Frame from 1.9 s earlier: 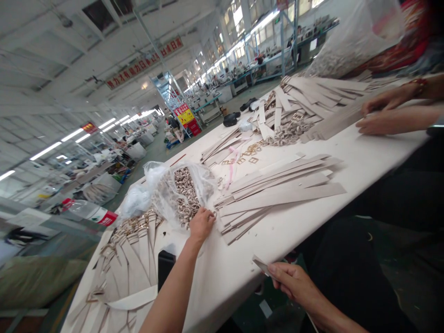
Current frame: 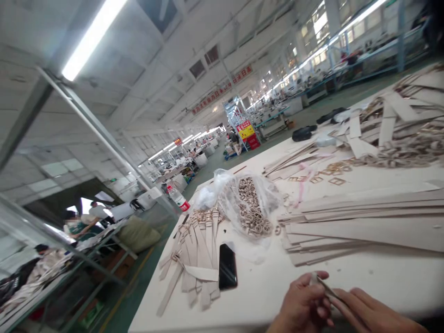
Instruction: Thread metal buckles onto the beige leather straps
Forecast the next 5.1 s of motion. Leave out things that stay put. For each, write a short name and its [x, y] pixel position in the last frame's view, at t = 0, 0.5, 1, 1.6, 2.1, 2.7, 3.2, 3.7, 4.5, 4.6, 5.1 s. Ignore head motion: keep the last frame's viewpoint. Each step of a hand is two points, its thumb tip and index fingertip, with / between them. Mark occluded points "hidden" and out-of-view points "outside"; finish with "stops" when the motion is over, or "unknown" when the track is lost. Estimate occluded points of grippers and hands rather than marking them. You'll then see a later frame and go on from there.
beige leather strap: [350, 316] [343, 302] [374, 313] [398, 275] [396, 269] [394, 262] [397, 266] [417, 276] outside outside outside
gold metal buckle: hidden hidden hidden hidden [320, 172] [319, 182] [323, 181] [317, 184] [314, 253] [315, 257] [327, 274]
small beige keeper loop: [314, 279] [325, 284] [332, 281] [369, 251] [371, 248] [373, 245] [377, 247] [383, 246] [372, 304] [374, 305] [383, 322]
left hand: [327, 292]/[327, 277] [323, 280]/[339, 280] [331, 267]/[340, 273] [307, 197]/[308, 194] [321, 173]/[322, 172] [310, 180]/[309, 180] [325, 184]/[323, 182] [316, 184]/[317, 183] [316, 252]/[322, 246] [316, 254]/[322, 248] [324, 272]/[332, 270]

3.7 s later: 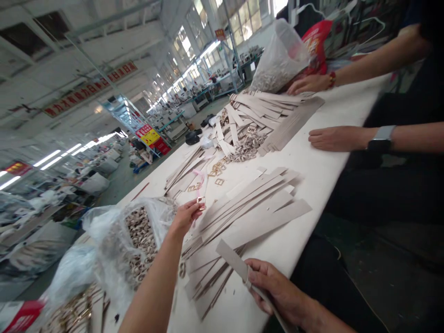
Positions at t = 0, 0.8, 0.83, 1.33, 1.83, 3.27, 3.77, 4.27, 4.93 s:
beige leather strap: [271, 303] outside outside outside outside outside outside outside outside
gold metal buckle: [201, 203] outside outside outside outside outside outside outside outside
small beige keeper loop: [248, 276] outside outside outside hidden hidden hidden hidden hidden
left hand: [200, 204]/[202, 201] outside outside outside outside outside outside outside outside
right hand: [248, 275]/[242, 277] outside outside outside outside unknown

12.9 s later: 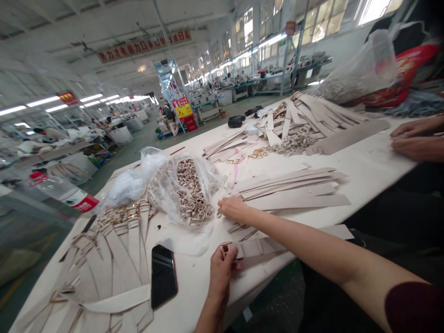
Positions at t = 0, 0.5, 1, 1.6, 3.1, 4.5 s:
beige leather strap: [284, 242] [283, 234] [273, 275] [280, 283] [354, 320] [342, 278]
gold metal buckle: [225, 250] [224, 248] [231, 250] [237, 259] [249, 254] [258, 269]
small beige keeper loop: [219, 212] [230, 211] [246, 251] [248, 254] [258, 256] [273, 271]
left hand: [235, 247]/[236, 248] [234, 244]/[234, 244] [240, 249]/[233, 239] [249, 259]/[246, 254] [257, 259]/[252, 248] [277, 276]/[274, 282]
right hand: [225, 212]/[225, 214] [232, 216]/[234, 217] [249, 252]/[249, 256] [252, 256]/[254, 253] [268, 255]/[265, 250] [310, 291]/[299, 269]

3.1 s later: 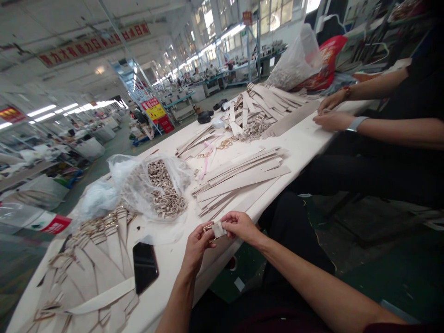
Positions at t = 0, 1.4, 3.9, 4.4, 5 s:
beige leather strap: [277, 252] [267, 226] hidden hidden [312, 271]
gold metal buckle: [208, 228] [211, 236] hidden hidden [240, 243]
small beige keeper loop: [218, 228] [225, 235] hidden hidden [256, 248]
left hand: [213, 230]/[213, 223] [222, 236]/[223, 242] unknown
right hand: [221, 225]/[222, 222] [248, 241]/[244, 229] unknown

